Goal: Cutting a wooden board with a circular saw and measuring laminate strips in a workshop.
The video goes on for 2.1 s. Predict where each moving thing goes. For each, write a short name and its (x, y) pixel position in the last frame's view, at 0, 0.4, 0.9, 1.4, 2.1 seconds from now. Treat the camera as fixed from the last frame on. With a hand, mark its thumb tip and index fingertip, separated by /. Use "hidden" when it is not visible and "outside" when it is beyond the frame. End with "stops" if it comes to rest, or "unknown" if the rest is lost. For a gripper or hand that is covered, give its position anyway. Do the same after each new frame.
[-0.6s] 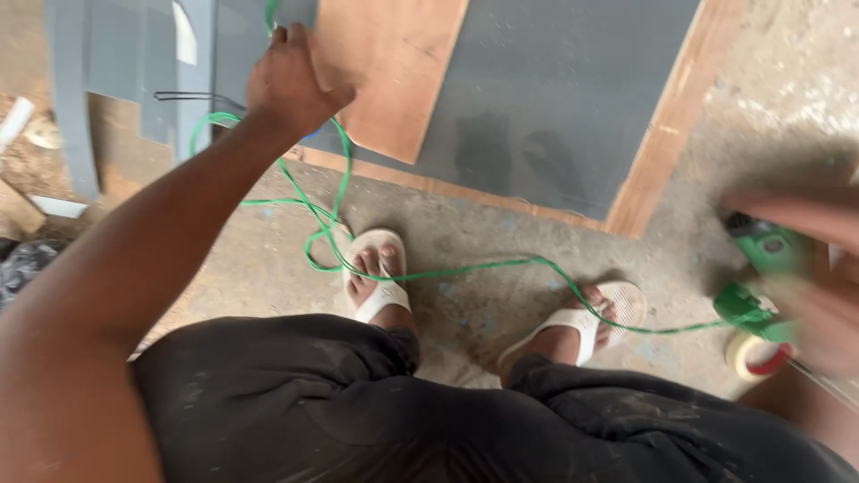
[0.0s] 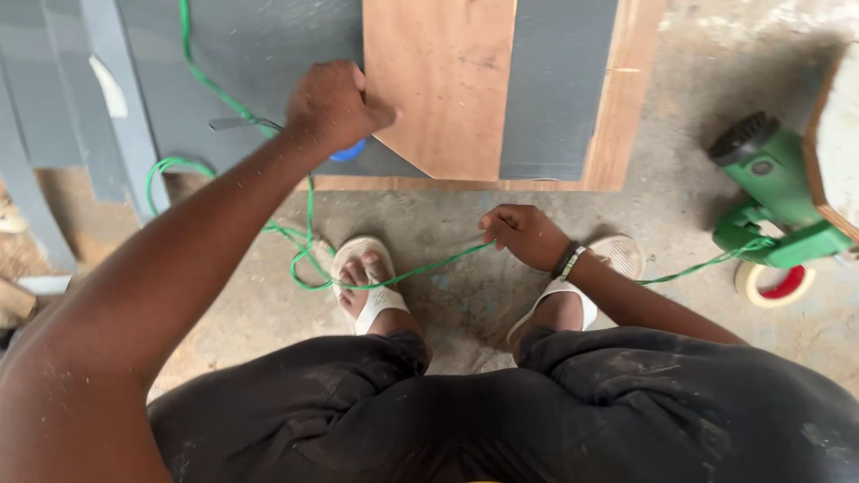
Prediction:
plywood board with angled corner: (438, 83) (451, 89) (459, 74) (465, 60) (465, 60)
blue tape measure: (346, 149) (346, 149) (346, 149) (346, 149) (416, 238)
left hand: (393, 118)/(353, 93) (410, 115)/(372, 126) (416, 129)/(380, 127) (408, 114)/(373, 119) (410, 200)/(391, 204)
right hand: (490, 222)/(485, 230) (516, 194)/(510, 203) (518, 169)/(512, 192) (563, 187)/(565, 199) (511, 195)/(513, 219)

